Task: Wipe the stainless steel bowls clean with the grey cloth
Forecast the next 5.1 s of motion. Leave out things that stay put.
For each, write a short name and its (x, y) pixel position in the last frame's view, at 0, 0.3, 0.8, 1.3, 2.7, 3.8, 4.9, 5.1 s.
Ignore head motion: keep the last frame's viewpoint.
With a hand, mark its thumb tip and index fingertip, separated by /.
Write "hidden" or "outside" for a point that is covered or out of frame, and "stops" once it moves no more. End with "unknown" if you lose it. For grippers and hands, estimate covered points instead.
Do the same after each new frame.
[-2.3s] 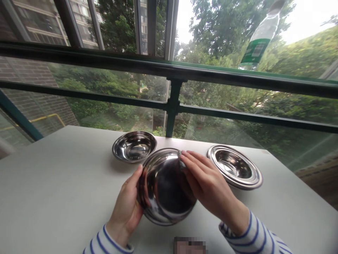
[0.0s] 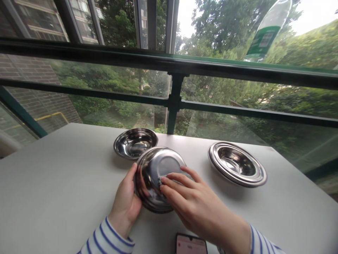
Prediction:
stainless steel bowl: (161, 179) (164, 182) (163, 181) (160, 179) (164, 184) (166, 184) (170, 188) (172, 189)
grey cloth: (170, 183) (173, 175) (178, 170) (171, 182) (179, 173) (182, 175) (186, 180) (182, 170)
left hand: (138, 166)/(143, 163) (144, 166)/(150, 163) (141, 166)/(148, 163) (137, 167)/(143, 164) (143, 168)/(148, 165) (144, 169)/(149, 166) (150, 171)/(153, 170) (152, 170)/(154, 171)
right hand: (173, 199)/(160, 191) (175, 186)/(164, 176) (180, 178)/(170, 168) (175, 196)/(164, 187) (179, 182)/(169, 172) (173, 191)/(163, 182) (164, 203)/(154, 192) (181, 174)/(172, 163)

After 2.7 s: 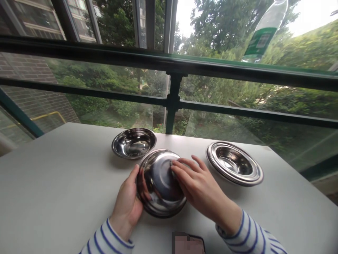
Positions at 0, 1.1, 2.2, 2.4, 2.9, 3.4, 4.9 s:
stainless steel bowl: (163, 183) (164, 184) (169, 188) (171, 189) (174, 188) (166, 182) (154, 170)
grey cloth: (177, 172) (181, 175) (184, 180) (181, 170) (182, 180) (192, 175) (177, 174)
left hand: (141, 167)/(147, 165) (142, 168)/(148, 166) (148, 171)/(152, 170) (150, 170)/(152, 171) (153, 169)/(156, 172) (145, 165)/(151, 165) (130, 162)/(137, 158)
right hand: (177, 182)/(168, 172) (172, 191)/(161, 182) (162, 203)/(153, 191) (180, 173)/(171, 163) (156, 209)/(147, 200) (189, 163)/(179, 155) (162, 202)/(151, 193)

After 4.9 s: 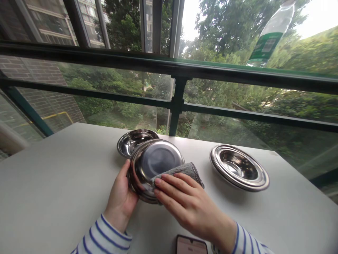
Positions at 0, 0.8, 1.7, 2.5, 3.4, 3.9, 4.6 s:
stainless steel bowl: (157, 171) (164, 174) (167, 179) (163, 176) (162, 176) (164, 183) (172, 188)
grey cloth: (181, 176) (176, 185) (184, 181) (183, 182) (177, 176) (176, 178) (192, 169)
left hand: (133, 162)/(141, 158) (140, 163)/(148, 159) (141, 163)/(149, 160) (139, 163)/(147, 160) (138, 163)/(146, 160) (143, 167)/(149, 164) (153, 168)/(159, 166)
right hand: (166, 203)/(154, 194) (154, 221)/(145, 209) (168, 202)/(159, 189) (167, 208)/(157, 194) (174, 193)/(165, 181) (176, 186)/(169, 173) (172, 189)/(161, 172)

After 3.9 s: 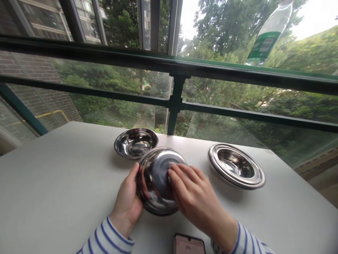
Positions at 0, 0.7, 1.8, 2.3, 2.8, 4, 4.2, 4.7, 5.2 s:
stainless steel bowl: (163, 181) (170, 187) (167, 180) (172, 181) (169, 182) (165, 173) (164, 171) (167, 172) (170, 172)
grey cloth: (174, 176) (190, 168) (172, 183) (175, 182) (173, 156) (186, 177) (176, 185) (177, 185) (172, 169)
left hand: (141, 166)/(147, 163) (151, 167)/(157, 165) (146, 166)/(151, 162) (153, 166)/(156, 169) (153, 166)/(159, 167) (140, 161)/(149, 155) (139, 161)/(148, 153) (142, 162)/(149, 156) (148, 163)/(157, 159)
right hand: (175, 185)/(167, 172) (170, 188)/(159, 171) (159, 213)/(146, 192) (164, 207)/(149, 190) (173, 169)/(164, 154) (182, 200)/(174, 179) (172, 214)/(155, 205) (166, 214)/(150, 210) (150, 197)/(140, 178)

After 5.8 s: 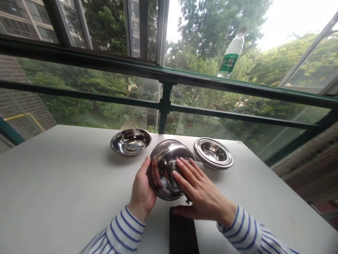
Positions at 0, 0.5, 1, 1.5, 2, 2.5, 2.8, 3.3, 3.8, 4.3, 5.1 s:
stainless steel bowl: (172, 170) (176, 171) (172, 170) (170, 173) (171, 172) (171, 170) (171, 170) (170, 169) (162, 166) (160, 165) (165, 168)
grey cloth: (190, 171) (186, 183) (185, 170) (180, 167) (172, 175) (175, 164) (181, 149) (174, 157) (185, 165) (169, 177) (173, 145)
left hand: (152, 158)/(160, 153) (157, 160)/(162, 156) (152, 159)/(161, 154) (153, 160)/(159, 156) (153, 161)/(160, 159) (152, 160)/(159, 156) (154, 159)/(160, 158) (151, 159)/(157, 155) (140, 159)/(146, 151) (138, 159)/(146, 151) (146, 158)/(152, 151)
right hand: (176, 209)/(172, 172) (182, 211)/(176, 188) (179, 196)/(167, 180) (181, 169)/(174, 151) (171, 195)/(158, 179) (159, 183)/(148, 165) (181, 142)/(173, 136) (158, 182)/(148, 166) (189, 161)/(185, 145) (165, 199)/(151, 195) (157, 154)/(150, 143)

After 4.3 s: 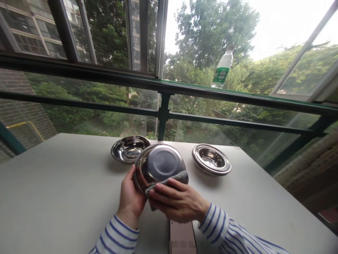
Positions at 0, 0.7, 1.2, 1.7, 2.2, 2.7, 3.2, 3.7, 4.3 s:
stainless steel bowl: (160, 172) (164, 176) (162, 176) (164, 171) (169, 168) (170, 173) (170, 178) (171, 179) (173, 180)
grey cloth: (168, 184) (172, 152) (179, 175) (196, 167) (201, 178) (205, 178) (205, 179) (206, 178) (196, 159)
left hand: (138, 166)/(145, 158) (145, 166)/(152, 159) (143, 166)/(150, 160) (146, 159)/(150, 163) (169, 172)/(168, 179) (179, 189)/(177, 195) (178, 200)/(176, 203) (183, 199)/(177, 199) (195, 154)/(193, 151)
right hand: (164, 207)/(150, 203) (157, 161)/(150, 150) (167, 183)/(157, 167) (200, 153)/(195, 148) (206, 164)/(200, 160) (210, 164)/(205, 161) (210, 164)/(205, 160) (210, 164)/(206, 160) (201, 148)/(193, 143)

